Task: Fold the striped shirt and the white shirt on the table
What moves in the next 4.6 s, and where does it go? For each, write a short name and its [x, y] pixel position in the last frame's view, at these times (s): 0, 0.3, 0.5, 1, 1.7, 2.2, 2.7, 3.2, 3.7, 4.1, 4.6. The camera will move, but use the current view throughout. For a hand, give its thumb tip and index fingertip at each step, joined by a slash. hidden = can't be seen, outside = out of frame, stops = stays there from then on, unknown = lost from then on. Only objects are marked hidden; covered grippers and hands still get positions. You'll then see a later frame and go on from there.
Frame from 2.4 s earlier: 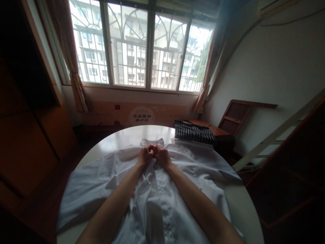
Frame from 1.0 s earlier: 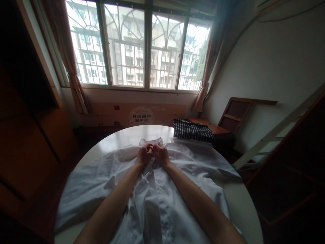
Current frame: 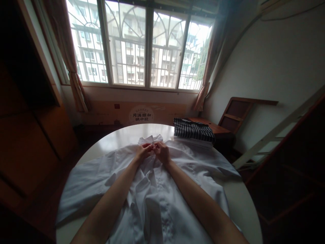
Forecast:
left hand: [154, 146]/[154, 146] [154, 146]/[153, 146] [154, 147]/[153, 147] [155, 149]/[154, 148] [154, 148]/[153, 147] [152, 146]/[153, 146] [151, 146]/[153, 146] [146, 144]/[147, 142] [151, 151]/[151, 151] [155, 157]/[151, 148] [150, 154]/[151, 154]
right hand: [155, 146]/[153, 147] [157, 146]/[154, 144] [154, 146]/[153, 146] [154, 147]/[154, 147] [155, 147]/[155, 146] [154, 147]/[154, 147] [154, 147]/[154, 147] [157, 145]/[156, 144] [154, 152]/[154, 153] [154, 158]/[157, 154] [155, 163]/[156, 156]

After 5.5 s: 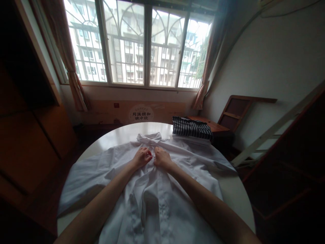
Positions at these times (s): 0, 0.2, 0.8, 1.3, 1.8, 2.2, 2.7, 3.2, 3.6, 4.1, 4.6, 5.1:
right hand: [156, 160]/[154, 154] [156, 156]/[156, 152] [155, 153]/[155, 153] [154, 154]/[153, 156] [153, 156]/[153, 156] [153, 156]/[152, 156] [153, 156]/[153, 157] [153, 156]/[153, 157] [150, 158]/[154, 157] [152, 156]/[154, 156] stops

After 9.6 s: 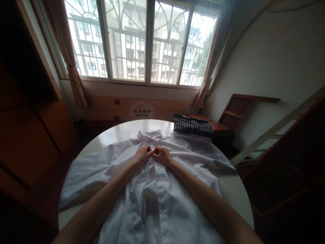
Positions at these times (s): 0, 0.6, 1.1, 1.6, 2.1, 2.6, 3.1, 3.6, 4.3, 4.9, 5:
right hand: [152, 154]/[154, 154] [152, 154]/[154, 154] [153, 154]/[154, 154] [153, 153]/[153, 154] [153, 152]/[154, 153] [153, 152]/[153, 153] [153, 152]/[153, 153] [153, 152]/[153, 153] [157, 148]/[155, 148] [152, 154]/[151, 153] [152, 153]/[152, 151]

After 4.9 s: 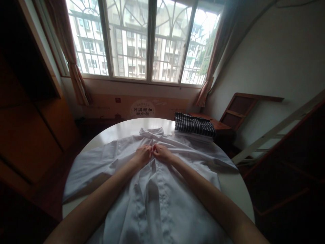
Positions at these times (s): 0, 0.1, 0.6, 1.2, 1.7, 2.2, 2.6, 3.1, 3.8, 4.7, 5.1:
white button-up shirt: [156, 179] [156, 177] [157, 175] [157, 172] [155, 172] [156, 172] [162, 171] stops
left hand: [152, 151]/[152, 151] [153, 152]/[152, 148] [154, 149]/[153, 142] [151, 155]/[152, 148] [148, 149]/[149, 144] [148, 151]/[150, 150] [152, 160]/[151, 149] [165, 197]/[159, 185] [158, 230]/[158, 228] [159, 171]/[157, 159] [159, 175]/[157, 160]
right hand: [154, 152]/[153, 151] [154, 151]/[153, 149] [151, 156]/[155, 147] [157, 147]/[157, 143] [192, 168]/[198, 179] [189, 180]/[193, 184] [216, 163]/[214, 166] [187, 183]/[197, 189] [175, 177]/[176, 179] [164, 159]/[167, 164] [158, 158]/[162, 165]

